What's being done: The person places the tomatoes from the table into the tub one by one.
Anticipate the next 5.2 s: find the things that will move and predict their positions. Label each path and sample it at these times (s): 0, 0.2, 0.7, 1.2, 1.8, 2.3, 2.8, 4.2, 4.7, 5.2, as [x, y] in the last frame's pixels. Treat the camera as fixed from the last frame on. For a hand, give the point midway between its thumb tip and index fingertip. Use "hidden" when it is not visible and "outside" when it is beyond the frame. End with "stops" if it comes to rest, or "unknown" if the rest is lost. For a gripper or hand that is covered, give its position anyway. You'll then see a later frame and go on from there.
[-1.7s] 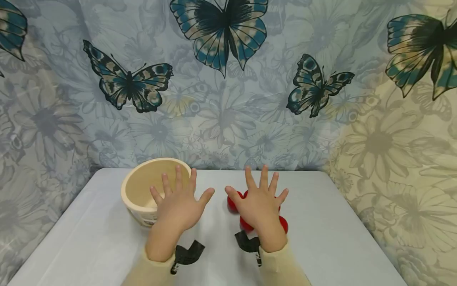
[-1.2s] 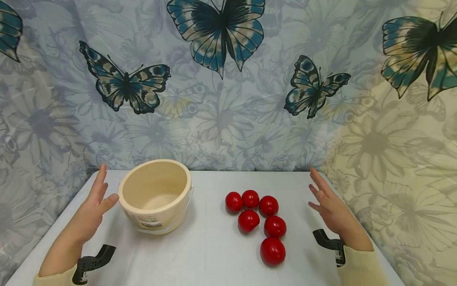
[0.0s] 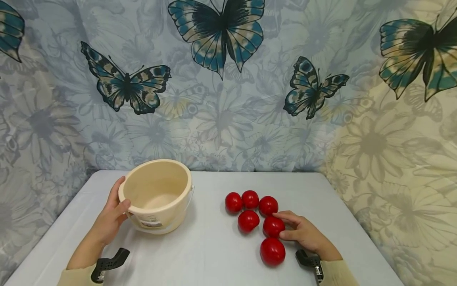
red tomato: [273, 227] [274, 227] [278, 227] [282, 224] [284, 222] [286, 203] [251, 180] [173, 178] stops
right hand: [282, 225] [282, 225] [286, 222] [291, 219] [294, 217] [299, 198] [263, 172] [179, 171] stops

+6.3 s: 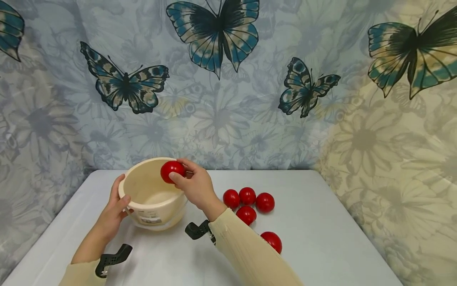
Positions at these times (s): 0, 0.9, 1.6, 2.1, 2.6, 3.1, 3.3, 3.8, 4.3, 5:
red tomato: [173, 172] [169, 173] [165, 192] stops
right hand: [179, 166] [177, 167] [176, 168] [180, 170] [207, 168] [265, 191] [283, 203] [284, 224] [277, 234] [275, 239]

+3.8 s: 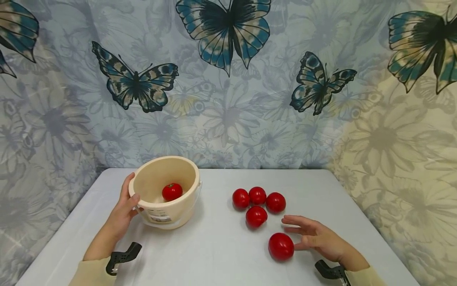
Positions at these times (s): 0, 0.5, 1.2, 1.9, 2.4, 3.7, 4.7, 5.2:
cream plastic tub: [164, 192] [165, 193] [165, 192] [165, 193] [165, 192] [166, 193] [180, 198] [181, 199]
red tomato: [281, 247] [281, 247] [281, 247] [282, 245] [286, 241] [271, 188] [213, 172] [199, 181]
left hand: [141, 183] [141, 183] [141, 183] [141, 183] [141, 183] [143, 184] [158, 187] [158, 187]
right hand: [296, 226] [289, 236] [286, 241] [286, 239] [293, 233] [283, 181] [222, 164] [203, 174]

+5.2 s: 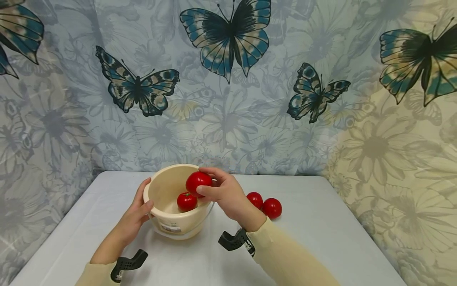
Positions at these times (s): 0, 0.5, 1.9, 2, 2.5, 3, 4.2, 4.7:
red tomato: [199, 184] [197, 185] [175, 208] stops
right hand: [203, 178] [200, 179] [199, 182] [199, 182] [201, 183] [243, 185] [292, 200] [282, 203]

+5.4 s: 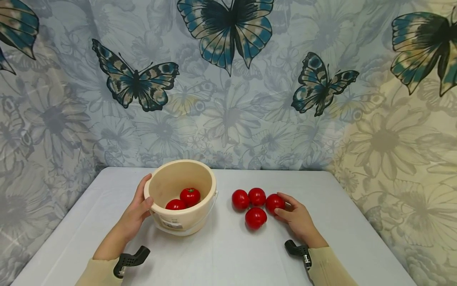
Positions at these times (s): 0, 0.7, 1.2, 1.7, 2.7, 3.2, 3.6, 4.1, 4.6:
red tomato: [275, 204] [275, 205] [277, 204] [280, 204] [281, 190] [261, 196] [241, 195] [216, 180] [205, 170]
right hand: [282, 203] [283, 203] [286, 202] [290, 200] [291, 184] [271, 191] [249, 189] [224, 174] [212, 164]

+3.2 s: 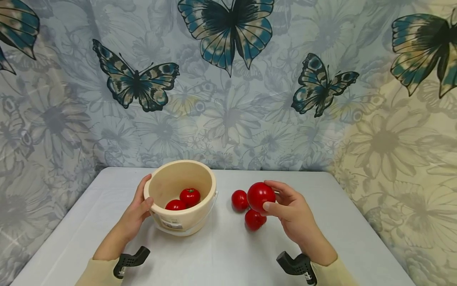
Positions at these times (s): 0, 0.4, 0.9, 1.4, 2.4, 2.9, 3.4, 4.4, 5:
red tomato: [261, 197] [241, 195] [216, 181] [206, 171] [179, 186] [170, 195] stops
right hand: [271, 192] [249, 189] [224, 175] [212, 165] [194, 168] [199, 167] [200, 168] [256, 175] [278, 187]

